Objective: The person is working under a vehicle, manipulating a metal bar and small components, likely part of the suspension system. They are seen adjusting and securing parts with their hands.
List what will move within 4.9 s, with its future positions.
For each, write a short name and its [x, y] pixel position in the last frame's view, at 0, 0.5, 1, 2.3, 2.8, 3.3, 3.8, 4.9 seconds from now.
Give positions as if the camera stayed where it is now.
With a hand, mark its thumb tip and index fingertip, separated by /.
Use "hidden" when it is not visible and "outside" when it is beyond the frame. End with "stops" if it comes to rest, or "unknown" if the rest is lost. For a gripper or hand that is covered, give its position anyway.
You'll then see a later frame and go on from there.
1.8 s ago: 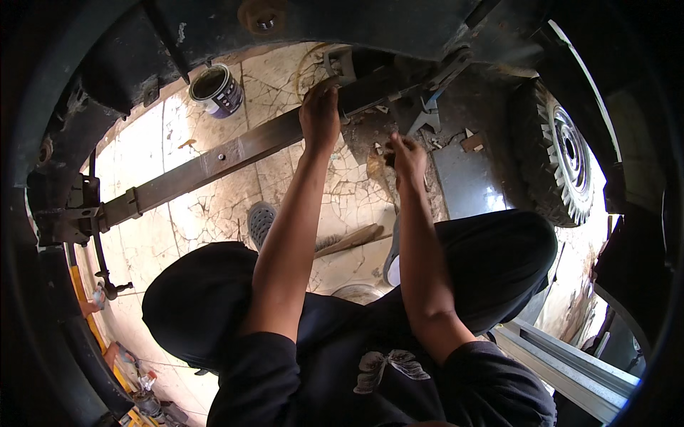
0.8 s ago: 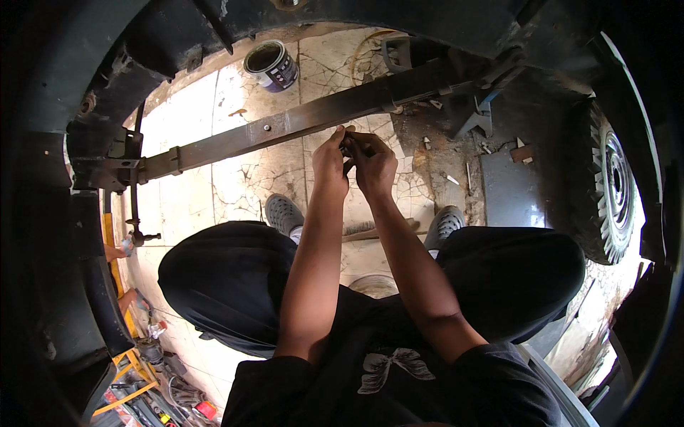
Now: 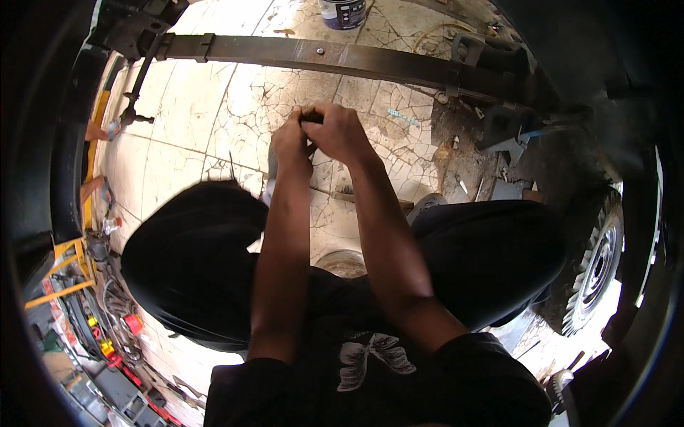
small folded piece of sandpaper: [310, 118] [240, 107] [321, 129] [369, 73] [397, 63] [391, 56] [384, 57] [390, 61]
left hand: [295, 108]/[308, 112] [233, 90]/[253, 79] [307, 137]/[314, 142] [353, 46]/[361, 90] [337, 84]/[340, 82] [345, 69]/[345, 48] [343, 70]/[335, 49] [334, 60]/[331, 50]
right hand: [303, 122]/[306, 114] [249, 122]/[251, 111] [301, 146]/[311, 121] [376, 58]/[383, 50] [390, 63]/[398, 56] [385, 63]/[389, 56] [376, 60]/[383, 51] [392, 75]/[385, 58]

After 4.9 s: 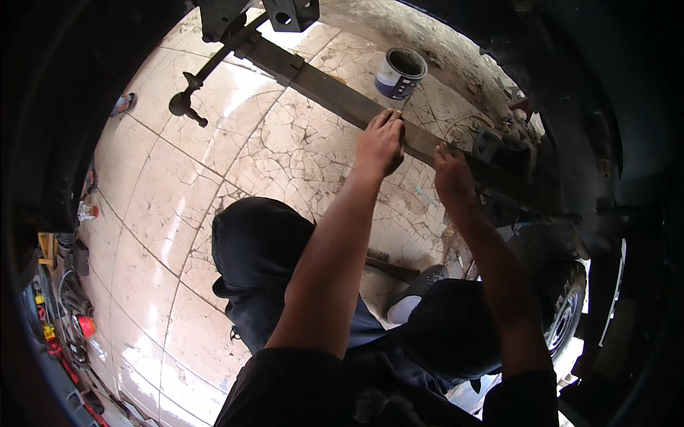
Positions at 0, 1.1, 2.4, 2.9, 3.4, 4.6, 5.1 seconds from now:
small folded piece of sandpaper: [442, 151] [445, 142] [435, 202] [436, 221] [429, 229] [429, 212] [437, 216]
left hand: [400, 135]/[399, 124] [406, 142]/[409, 123] [426, 215]/[430, 184] [432, 233]/[432, 211] [431, 232]/[428, 213] [425, 216]/[415, 181] [427, 219]/[425, 196]
right hand: [441, 163]/[438, 146] [445, 152]/[442, 138] [448, 224]/[442, 208] [449, 227]/[442, 213] [433, 236]/[429, 221] [436, 228]/[445, 198] [445, 234]/[456, 200]

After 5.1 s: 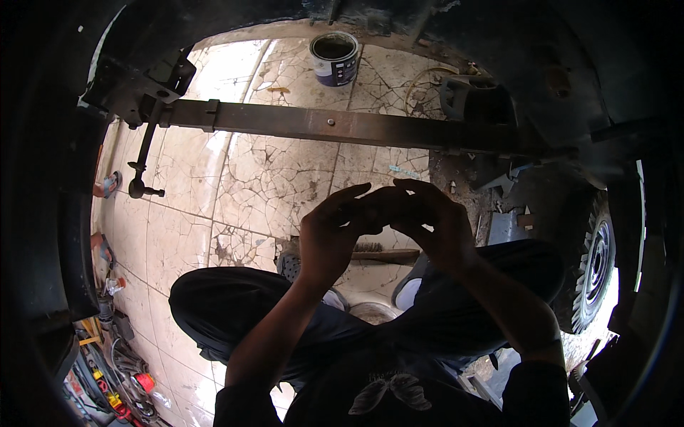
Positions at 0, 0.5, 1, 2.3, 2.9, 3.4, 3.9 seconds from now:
small folded piece of sandpaper: [382, 206] [387, 215] [384, 201] [326, 177] [301, 162] [309, 173] [345, 181]
left hand: [369, 213]/[365, 188] [371, 215]/[370, 201] [347, 206]/[350, 182] [317, 173]/[321, 164] [296, 170]/[315, 155] [297, 173]/[328, 169] [334, 180]/[339, 175]
right hand: [396, 222]/[398, 181] [402, 216]/[399, 207] [386, 212]/[390, 193] [349, 196]/[319, 169] [327, 186]/[312, 161] [334, 208]/[313, 174] [337, 203]/[356, 158]

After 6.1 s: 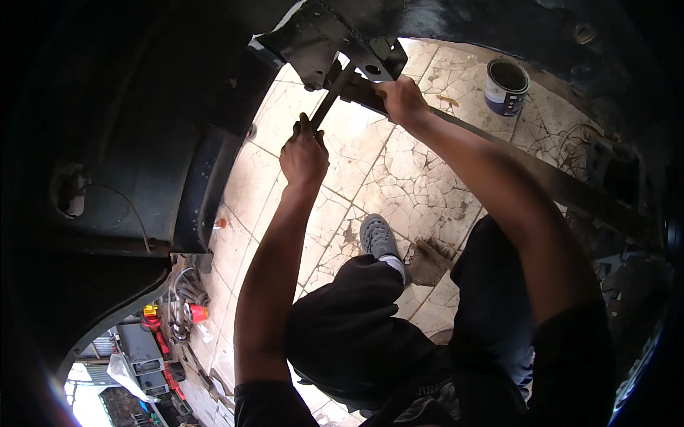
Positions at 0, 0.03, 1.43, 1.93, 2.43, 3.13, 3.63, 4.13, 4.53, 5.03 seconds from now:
small folded piece of sandpaper: [381, 91] [383, 87] [377, 89] [377, 81] [367, 96] [371, 91] [376, 76] [372, 94] [373, 92] [379, 71]
left hand: [320, 130]/[304, 111] [320, 129]/[304, 109] [332, 139]/[301, 108] [338, 136]/[303, 105] [333, 142]/[295, 112] [335, 139]/[296, 110] [342, 132]/[299, 107] [346, 139]/[299, 109] [346, 140]/[297, 109] [342, 146]/[299, 108]
right hand: [379, 88]/[378, 86] [378, 84]/[378, 84] [371, 90]/[372, 83] [372, 83]/[373, 79] [365, 93]/[365, 87] [365, 86]/[368, 84] [370, 75]/[373, 75] [365, 91]/[368, 92] [368, 89]/[371, 90] [375, 73]/[379, 75]

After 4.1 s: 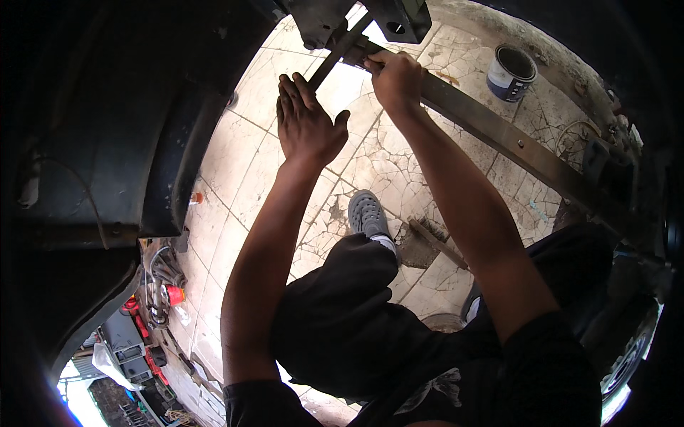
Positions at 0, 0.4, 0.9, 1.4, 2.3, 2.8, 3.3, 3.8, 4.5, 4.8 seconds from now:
small folded piece of sandpaper: [374, 64] [375, 61] [383, 40] [376, 61] [378, 69] [380, 55] [376, 57] [382, 59] [384, 49] [385, 46]
left hand: [343, 110]/[293, 73] [343, 111]/[290, 73] [338, 117]/[292, 72] [334, 123]/[292, 74] [324, 130]/[288, 77] unknown
right hand: [367, 60]/[370, 61] [371, 58]/[373, 59] [379, 42]/[383, 45] [370, 58]/[376, 58] [371, 63]/[377, 64] [375, 52]/[382, 55] [373, 57]/[375, 57] [378, 57]/[383, 58] [381, 51]/[384, 50] [383, 48]/[387, 49]

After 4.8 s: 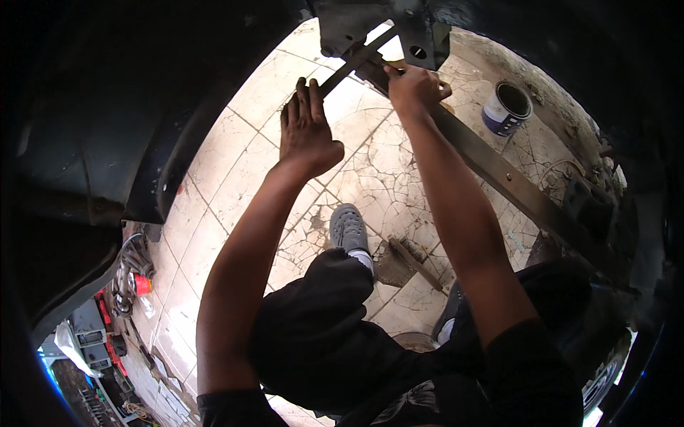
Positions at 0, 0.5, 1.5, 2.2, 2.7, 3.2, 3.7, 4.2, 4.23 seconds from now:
small folded piece of sandpaper: [394, 68] [387, 74] [393, 69] [391, 71] [381, 82] [387, 89] [394, 219] [473, 162] [470, 152]
left hand: [330, 140]/[307, 80] [329, 143]/[304, 81] [342, 138]/[307, 77] [340, 138]/[306, 77] [337, 138]/[306, 78] [338, 142]/[309, 77] [335, 131]/[304, 71] [391, 233]/[373, 176] [400, 223]/[381, 167]
right hand: [392, 70]/[395, 72] [381, 74]/[383, 74] [392, 69]/[391, 74] [393, 70]/[389, 73] [378, 77]/[379, 79] [390, 87]/[381, 88] [389, 215]/[391, 214] [476, 157]/[470, 145] [481, 150]/[474, 135]

